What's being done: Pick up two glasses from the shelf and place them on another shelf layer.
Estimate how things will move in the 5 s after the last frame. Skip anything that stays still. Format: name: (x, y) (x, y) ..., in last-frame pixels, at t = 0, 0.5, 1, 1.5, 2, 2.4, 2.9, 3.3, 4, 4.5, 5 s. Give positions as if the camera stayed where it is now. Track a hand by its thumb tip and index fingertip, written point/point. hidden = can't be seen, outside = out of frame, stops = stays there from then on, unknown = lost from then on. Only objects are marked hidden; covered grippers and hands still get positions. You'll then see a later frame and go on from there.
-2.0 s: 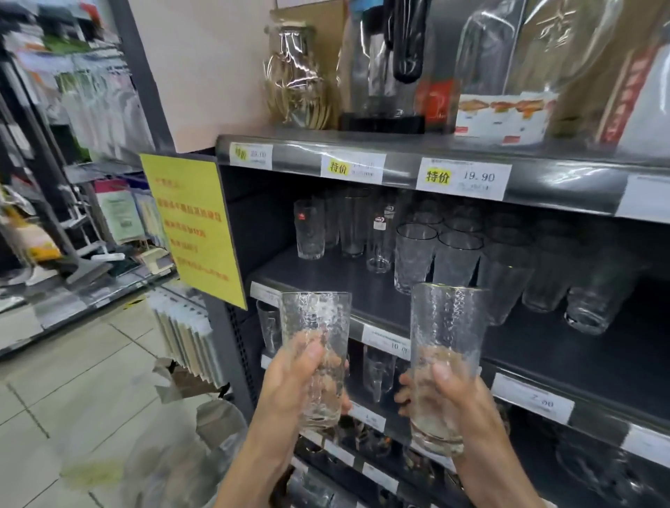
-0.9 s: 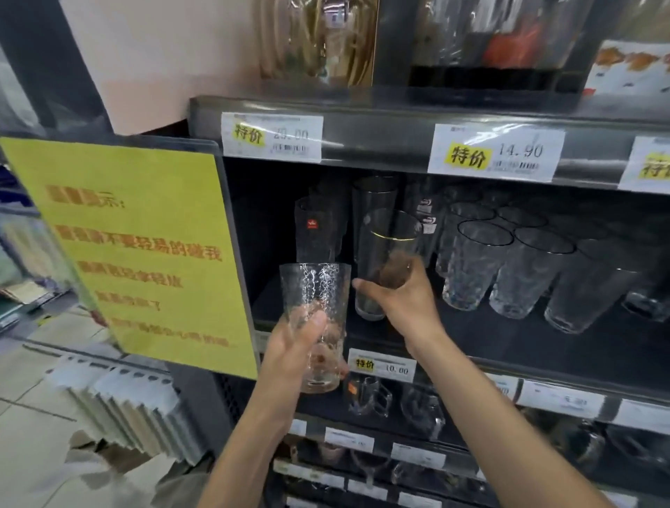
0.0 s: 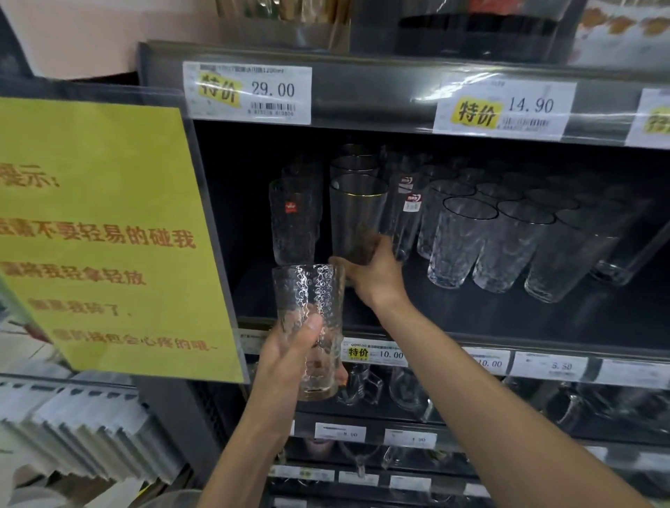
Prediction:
hammered gold-rimmed glass: (310, 330) (320, 338) (318, 344) (321, 341) (450, 340) (618, 338) (629, 282) (604, 280) (589, 268) (578, 259) (577, 257)
left hand: (322, 321)/(327, 320) (335, 330)/(337, 321) (331, 336)/(331, 326) (335, 334)/(334, 323) (526, 342)/(477, 322) outside/(658, 310) outside/(663, 274) outside/(634, 271) (658, 298)/(605, 287) (640, 287)/(598, 278) (638, 285)/(595, 274)
right hand: (330, 257)/(362, 239) (328, 254)/(358, 232) (329, 253)/(358, 230) (345, 275)/(367, 258) (539, 350)/(532, 331) outside outside outside outside outside outside

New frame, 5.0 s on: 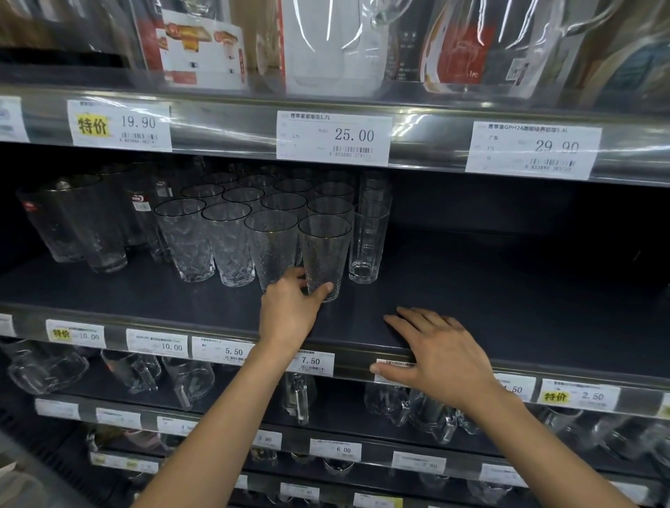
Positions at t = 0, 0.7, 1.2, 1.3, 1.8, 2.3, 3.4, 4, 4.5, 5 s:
left hand: (328, 279)/(307, 270) (317, 293)/(308, 284) (319, 300)/(303, 314) (319, 300)/(303, 313) (317, 299)/(302, 314) stops
right hand: (373, 359)/(391, 324) (386, 327)/(382, 316) (352, 271)/(384, 255) (347, 269)/(377, 254) (358, 269)/(377, 247) (354, 268)/(381, 244) (360, 269)/(375, 246) (361, 266)/(375, 246) (364, 265)/(377, 244) (366, 265)/(379, 243)

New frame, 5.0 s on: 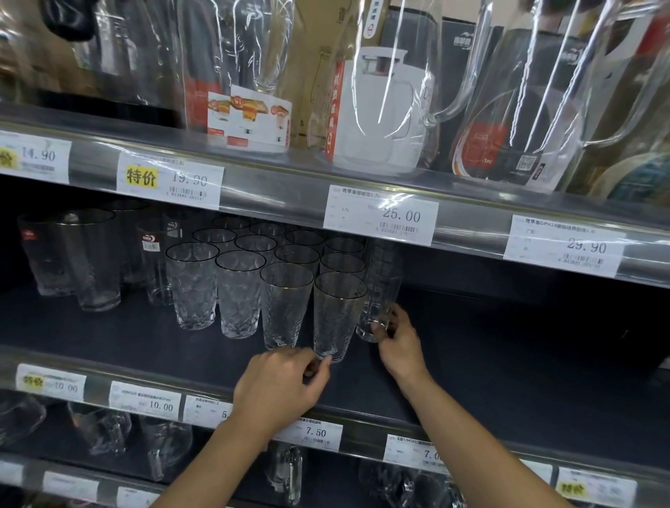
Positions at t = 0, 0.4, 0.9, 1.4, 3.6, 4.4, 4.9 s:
left hand: (327, 358)/(308, 376) (325, 353)/(305, 376) (294, 264)/(306, 246) (293, 287)/(287, 278) (206, 257)/(199, 253) (205, 258)/(203, 256) unknown
right hand: (373, 324)/(386, 302) (373, 324)/(411, 308) (333, 274)/(330, 251) (330, 293)/(335, 285) (251, 265)/(238, 264) (250, 266)/(236, 262) (241, 249)/(232, 240)

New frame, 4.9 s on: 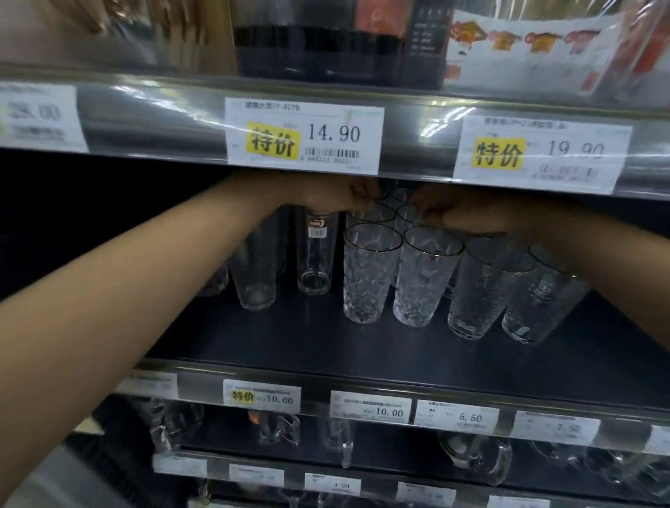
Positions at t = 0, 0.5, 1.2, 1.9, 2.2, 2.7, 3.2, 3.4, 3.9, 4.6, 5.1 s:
tall gold-rimmed glass with red logo: (252, 264) (252, 264) (256, 250) (259, 251) (260, 251) (259, 251) (267, 251) (265, 251) (267, 251) (264, 251) (259, 251)
right hand: (410, 224)/(391, 214) (307, 219)/(296, 218) (235, 304)/(287, 280) (212, 280)/(279, 269) (219, 282)/(275, 272) (217, 285)/(265, 267) (238, 288)/(278, 267) (227, 284)/(279, 262) (234, 284)/(279, 260) (236, 288)/(272, 259) (233, 288)/(269, 259)

